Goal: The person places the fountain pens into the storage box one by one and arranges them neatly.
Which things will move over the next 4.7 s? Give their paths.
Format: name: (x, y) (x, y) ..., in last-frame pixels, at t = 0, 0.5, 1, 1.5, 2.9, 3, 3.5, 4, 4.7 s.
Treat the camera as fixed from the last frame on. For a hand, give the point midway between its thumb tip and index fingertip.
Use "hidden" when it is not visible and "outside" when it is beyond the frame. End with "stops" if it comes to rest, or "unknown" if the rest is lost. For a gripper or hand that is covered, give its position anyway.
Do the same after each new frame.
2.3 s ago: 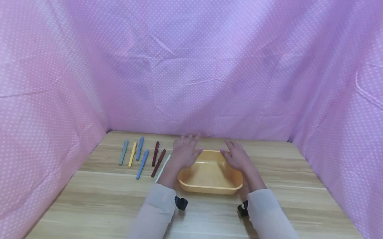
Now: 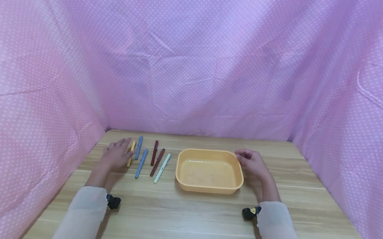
left hand: (129, 145) (122, 144) (118, 146) (118, 150) (118, 155) (118, 155) (118, 154) (119, 152) (117, 151)

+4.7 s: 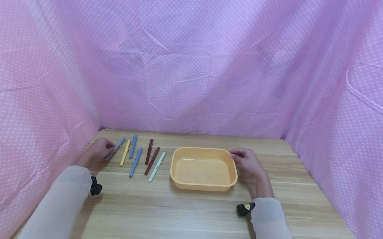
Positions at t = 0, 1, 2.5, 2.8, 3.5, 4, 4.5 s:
gray-green fountain pen: (116, 149) (118, 141) (139, 138) (144, 139) (154, 141) (163, 143) (172, 144)
left hand: (111, 150) (114, 143) (135, 139) (139, 140) (150, 142) (160, 144) (169, 144)

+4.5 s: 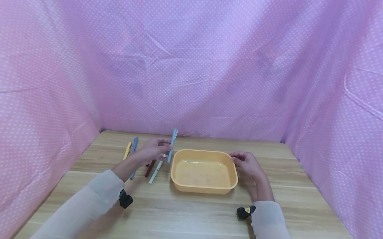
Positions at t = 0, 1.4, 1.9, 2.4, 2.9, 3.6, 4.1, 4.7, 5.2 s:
gray-green fountain pen: (172, 145) (193, 156) (200, 161) (207, 166) (213, 169) (217, 171) (221, 173) stops
left hand: (169, 146) (191, 157) (199, 162) (206, 168) (214, 172) (218, 176) (221, 178) stops

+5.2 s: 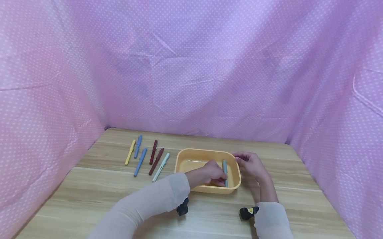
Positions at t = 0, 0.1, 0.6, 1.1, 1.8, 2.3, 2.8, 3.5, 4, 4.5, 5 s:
left hand: (227, 180) (227, 180) (226, 180) (224, 178) (217, 168) (210, 160) (194, 147) (169, 137) (158, 136) (147, 136) (136, 138)

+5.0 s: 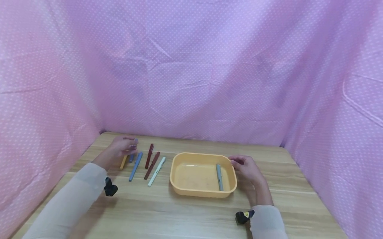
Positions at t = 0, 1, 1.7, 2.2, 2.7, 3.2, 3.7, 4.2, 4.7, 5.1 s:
yellow fountain pen: (124, 159) (124, 159) (128, 157) (128, 156) (129, 154) (129, 154) (128, 152) (128, 149) (130, 144) (133, 143)
left hand: (132, 142) (121, 153) (123, 156) (123, 157) (124, 156) (123, 154) (122, 153) (122, 149) (123, 147) (127, 146)

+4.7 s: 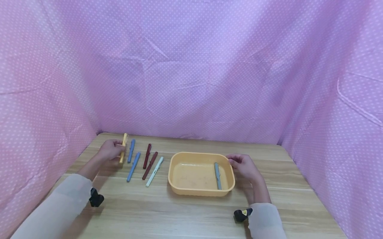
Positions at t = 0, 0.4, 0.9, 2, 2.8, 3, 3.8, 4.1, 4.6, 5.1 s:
yellow fountain pen: (123, 148) (126, 147) (132, 146) (146, 146) (155, 148) (158, 150) (172, 152) (178, 155) (184, 160) (189, 161)
left hand: (120, 148) (123, 147) (128, 146) (145, 145) (153, 147) (156, 149) (171, 151) (177, 155) (184, 160) (190, 162)

